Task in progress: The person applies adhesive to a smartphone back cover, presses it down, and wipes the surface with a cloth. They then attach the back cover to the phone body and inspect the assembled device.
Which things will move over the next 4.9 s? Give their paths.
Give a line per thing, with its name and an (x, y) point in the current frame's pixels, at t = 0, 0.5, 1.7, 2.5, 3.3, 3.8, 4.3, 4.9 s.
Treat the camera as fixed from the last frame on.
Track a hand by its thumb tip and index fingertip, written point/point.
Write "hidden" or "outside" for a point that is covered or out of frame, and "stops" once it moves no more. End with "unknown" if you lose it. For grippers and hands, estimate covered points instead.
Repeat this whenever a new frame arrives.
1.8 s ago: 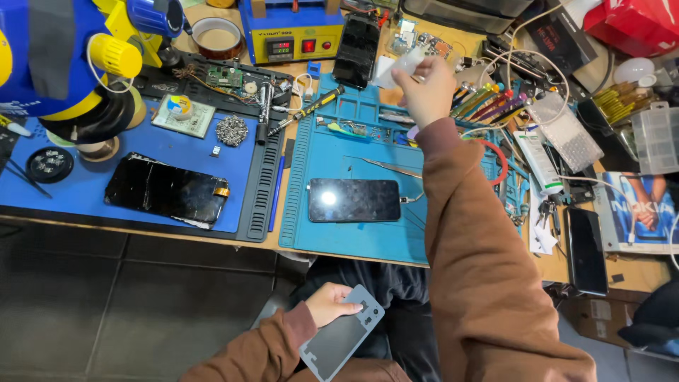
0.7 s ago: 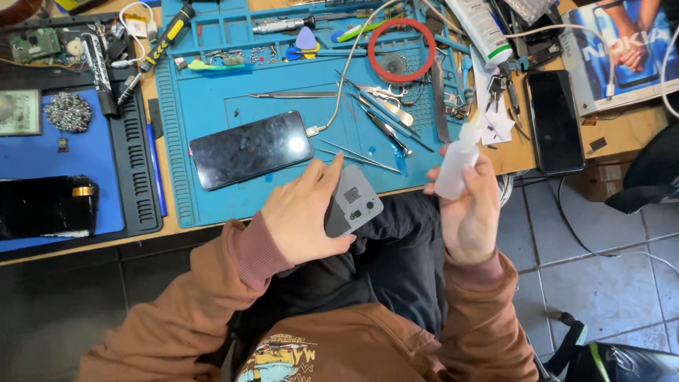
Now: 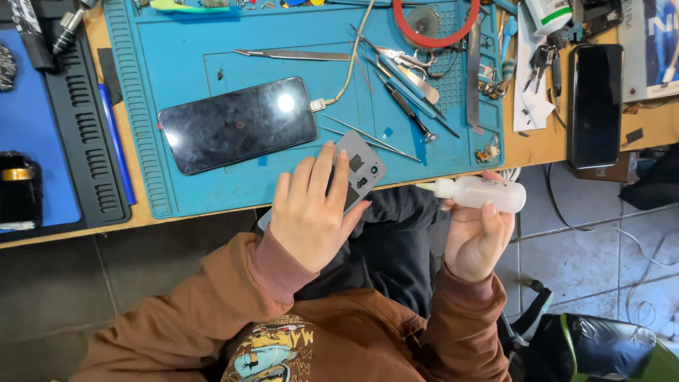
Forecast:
translucent needle-tip squeeze bottle: (483, 194) (470, 199) (462, 207) (465, 205) (453, 192) (448, 192) (434, 184) (426, 178)
left hand: (368, 204)/(348, 161) (368, 200)/(342, 162) (366, 218)/(337, 169) (365, 218)/(337, 169) (360, 221)/(339, 177) stops
right hand: (495, 211)/(495, 181) (472, 217)/(483, 190) (459, 226)/(471, 200) (461, 227)/(473, 200) (447, 211)/(465, 185) (442, 212)/(461, 184) (428, 205)/(448, 178) (420, 198)/(440, 171)

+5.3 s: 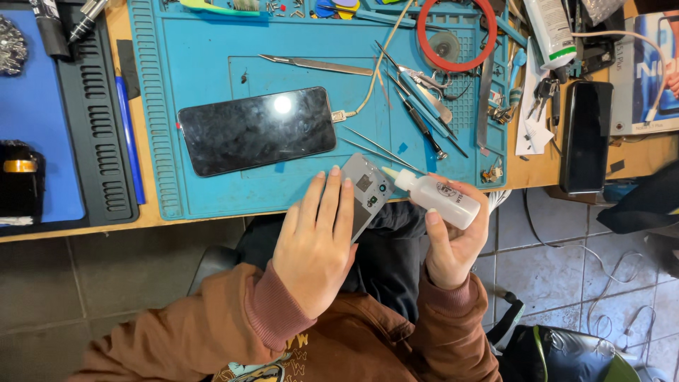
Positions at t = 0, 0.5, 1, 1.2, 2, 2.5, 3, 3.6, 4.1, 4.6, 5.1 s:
grey phone back cover: (341, 210) (332, 219) (330, 220) (331, 221) (330, 221) (328, 222) (327, 222) (328, 222) (331, 220) (331, 218) (330, 214)
translucent needle-tip squeeze bottle: (440, 198) (434, 206) (420, 215) (420, 216) (386, 263) (369, 265) (375, 268) (418, 286) (435, 272) (442, 275) (437, 254)
left hand: (350, 241)/(349, 189) (332, 274)/(281, 239) (328, 272)/(284, 234) (330, 273)/(282, 234) (335, 275)/(252, 241) (335, 277)/(254, 239) (334, 278)/(255, 241) (319, 268)/(284, 238) (320, 269)/(284, 236) (320, 267)/(282, 233) (315, 263)/(280, 229)
right hand: (434, 218)/(453, 194) (428, 226)/(449, 201) (414, 235)/(436, 207) (414, 236)/(436, 210) (387, 289)/(399, 250) (371, 288)/(383, 254) (377, 293)/(390, 257) (419, 311)/(432, 275) (436, 296)/(450, 263) (445, 300)/(456, 265) (428, 274)/(446, 246)

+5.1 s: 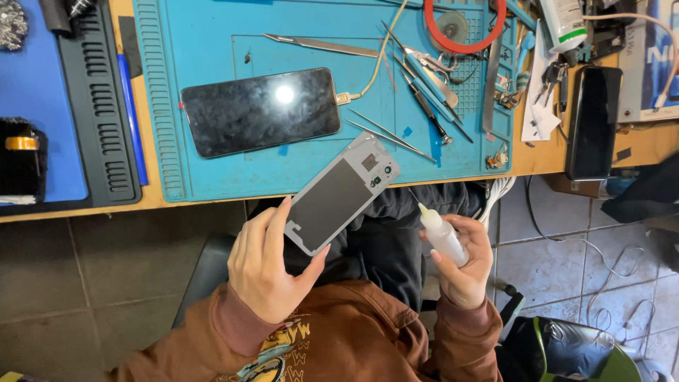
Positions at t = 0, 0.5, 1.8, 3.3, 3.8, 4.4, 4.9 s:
grey phone back cover: (337, 194) (336, 194) (336, 190) (316, 210) (316, 206) stops
translucent needle-tip squeeze bottle: (443, 238) (445, 233) (579, 157) stops
left hand: (322, 244)/(288, 209) (319, 246)/(284, 209) (315, 244)/(282, 188) (306, 254)/(297, 210) (286, 252)/(284, 205) stops
right hand: (435, 258)/(452, 231) (435, 250)/(450, 225) (429, 214)/(435, 214) (336, 220)/(362, 180) (352, 235)/(375, 172) (358, 231)/(382, 185) (356, 233)/(390, 186)

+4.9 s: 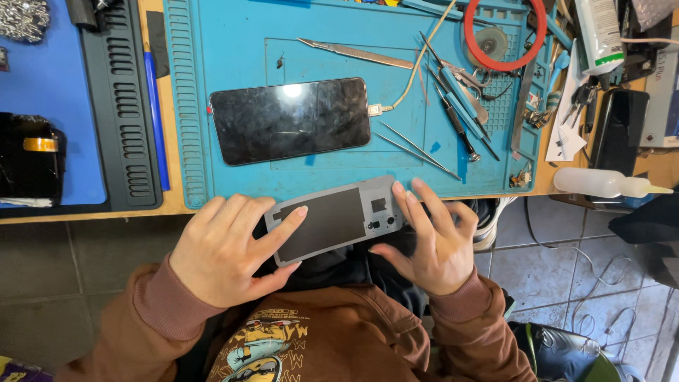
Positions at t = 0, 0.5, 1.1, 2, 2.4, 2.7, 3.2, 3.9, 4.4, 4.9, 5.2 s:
left hand: (301, 263)/(302, 218) (302, 265)/(303, 218) (302, 262)/(301, 216) (298, 261)/(300, 216) (291, 267)/(299, 216) (286, 261)/(297, 209) (289, 264)/(298, 210) (290, 263)/(299, 209) stops
right hand: (371, 250)/(410, 206) (365, 246)/(406, 192) (374, 261)/(411, 205) (342, 251)/(372, 196) (373, 257)/(381, 200) (380, 248)/(373, 195) (381, 251)/(370, 195) (385, 252)/(373, 196) stops

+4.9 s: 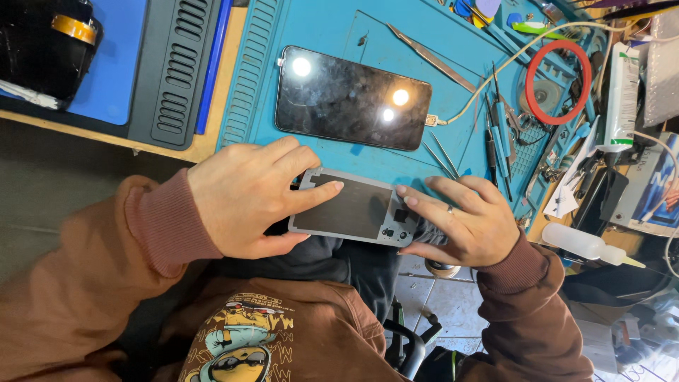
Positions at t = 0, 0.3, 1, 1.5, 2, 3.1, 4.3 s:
right hand: (400, 256)/(410, 202) (400, 258)/(414, 202) (399, 257)/(411, 197) (404, 257)/(414, 197) (404, 269)/(408, 197) (408, 274)/(404, 199) (414, 265)/(416, 210)

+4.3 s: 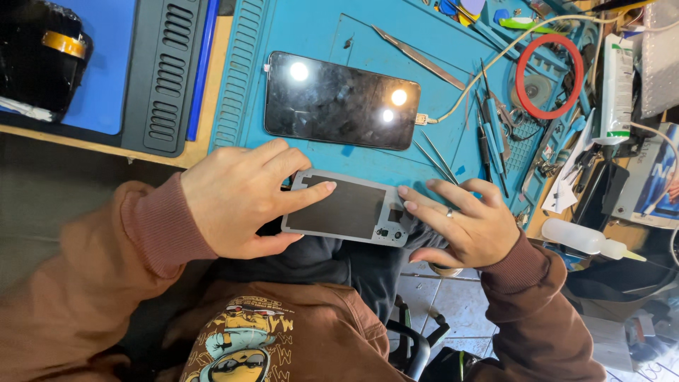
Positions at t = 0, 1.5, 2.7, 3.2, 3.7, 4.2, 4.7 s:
grey phone back cover: (347, 208) (347, 209) (356, 214) (373, 273) (426, 374) (449, 367) outside
left hand: (300, 244)/(327, 194) (300, 245)/(327, 195) (305, 238)/(336, 203) (335, 298)/(374, 247) (374, 375)/(431, 360) outside/(489, 356) outside
right hand: (410, 265)/(410, 210) (407, 264)/(410, 211) (415, 260)/(410, 254) (370, 254)/(413, 252) (498, 365)/(452, 309) outside/(445, 355) (470, 362)/(466, 350)

